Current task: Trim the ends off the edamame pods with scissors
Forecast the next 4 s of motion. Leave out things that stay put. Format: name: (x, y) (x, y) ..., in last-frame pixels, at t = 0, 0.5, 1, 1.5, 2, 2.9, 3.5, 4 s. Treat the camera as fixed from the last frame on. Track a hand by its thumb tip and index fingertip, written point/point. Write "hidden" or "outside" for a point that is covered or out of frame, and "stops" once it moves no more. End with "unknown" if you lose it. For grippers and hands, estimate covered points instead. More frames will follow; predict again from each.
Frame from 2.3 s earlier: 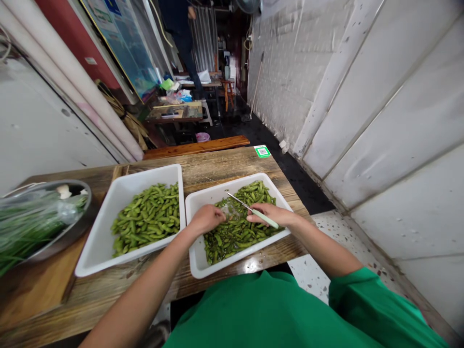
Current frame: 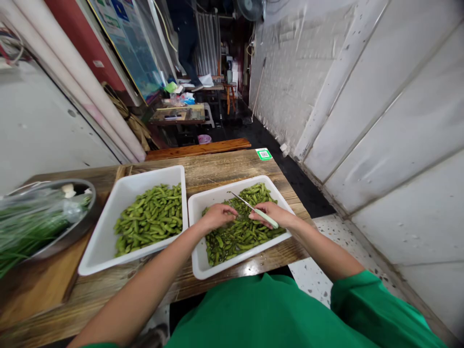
small handful of edamame pods: (231, 213) (233, 215) (230, 211) (228, 213) (231, 215) (229, 206) (224, 204) hidden
left hand: (234, 217)/(235, 216) (237, 218)/(236, 220) (235, 212)/(232, 215) (233, 211)/(229, 217) (234, 217)/(231, 220) (231, 207)/(228, 206) (224, 205)/(224, 201) (182, 199)/(181, 199)

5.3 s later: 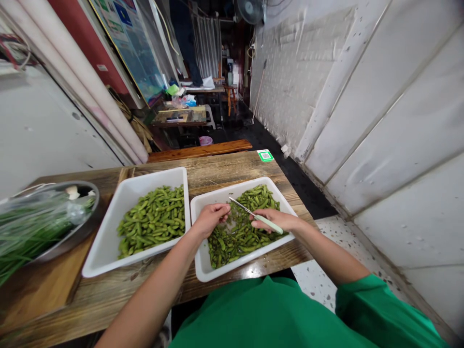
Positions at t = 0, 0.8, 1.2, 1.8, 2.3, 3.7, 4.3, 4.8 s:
left hand: (233, 208)/(232, 211) (235, 213)/(234, 215) (231, 209)/(228, 206) (236, 214)/(237, 208) (235, 217)/(229, 220) (232, 207)/(230, 208) (235, 209)/(232, 210) (229, 216)/(235, 209)

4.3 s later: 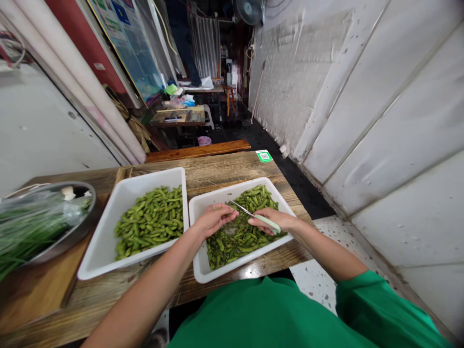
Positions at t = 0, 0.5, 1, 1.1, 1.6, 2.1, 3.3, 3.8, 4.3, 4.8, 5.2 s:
small handful of edamame pods: (230, 209) (222, 209) hidden hidden hidden (227, 210) (228, 206) (232, 208) (236, 222) (236, 213) (229, 208)
left hand: (234, 209)/(231, 210) (228, 217)/(233, 210) (220, 222)/(224, 217) (222, 224)/(226, 214) (217, 222)/(218, 225) (228, 219)/(228, 220) (232, 205)/(230, 205) (237, 210)/(234, 205) (241, 225)/(242, 225) (240, 216)/(240, 215) (232, 211)/(230, 211)

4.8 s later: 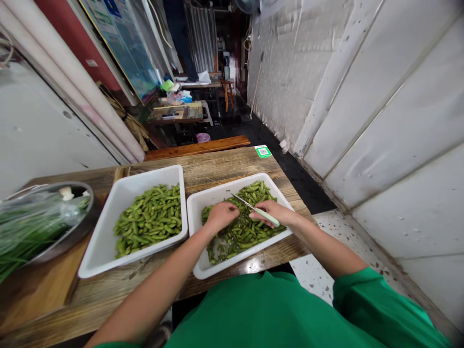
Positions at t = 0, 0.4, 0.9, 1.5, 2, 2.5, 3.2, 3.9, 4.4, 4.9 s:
small handful of edamame pods: (234, 210) (227, 205) (230, 210) (229, 205) (229, 208) (225, 204) (226, 210) (226, 212) (224, 202) (233, 221)
left hand: (237, 212)/(238, 212) (230, 208)/(228, 208) (235, 215)/(234, 217) (235, 208)/(235, 205) (234, 210)/(232, 210) (229, 202)/(225, 200) (234, 207)/(236, 204) (230, 213)/(227, 215) (235, 204)/(234, 207) (238, 226)/(236, 224)

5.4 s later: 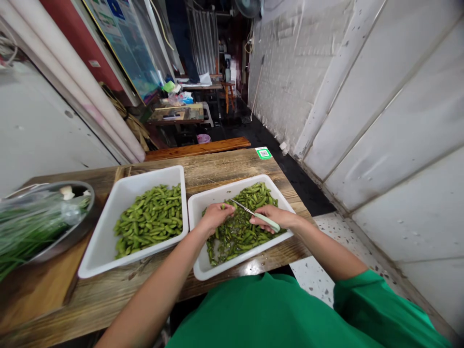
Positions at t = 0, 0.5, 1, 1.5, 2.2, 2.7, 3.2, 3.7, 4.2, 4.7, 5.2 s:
left hand: (237, 207)/(235, 211) (237, 207)/(235, 208) (236, 210)/(234, 209) (230, 203)/(227, 202) (234, 205)/(230, 204) (177, 202)/(173, 200) (213, 215)/(214, 218) (236, 209)/(236, 214) (236, 210)/(236, 211) (230, 206)/(226, 202) (236, 210)/(231, 207)

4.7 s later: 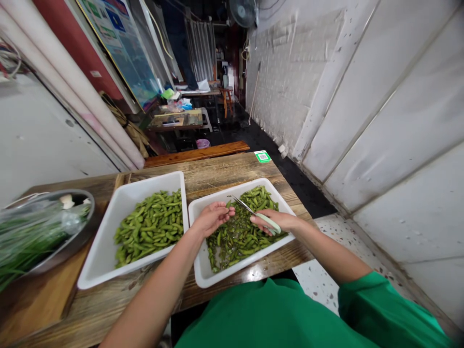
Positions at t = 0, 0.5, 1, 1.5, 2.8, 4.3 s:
small handful of edamame pods: (229, 206) (234, 211) (224, 214) (220, 212) (229, 213) hidden
left hand: (232, 210)/(227, 207) (238, 214)/(232, 212) (226, 220)/(225, 219) (219, 216)/(221, 214) (236, 214)/(234, 217) (187, 216)/(183, 214)

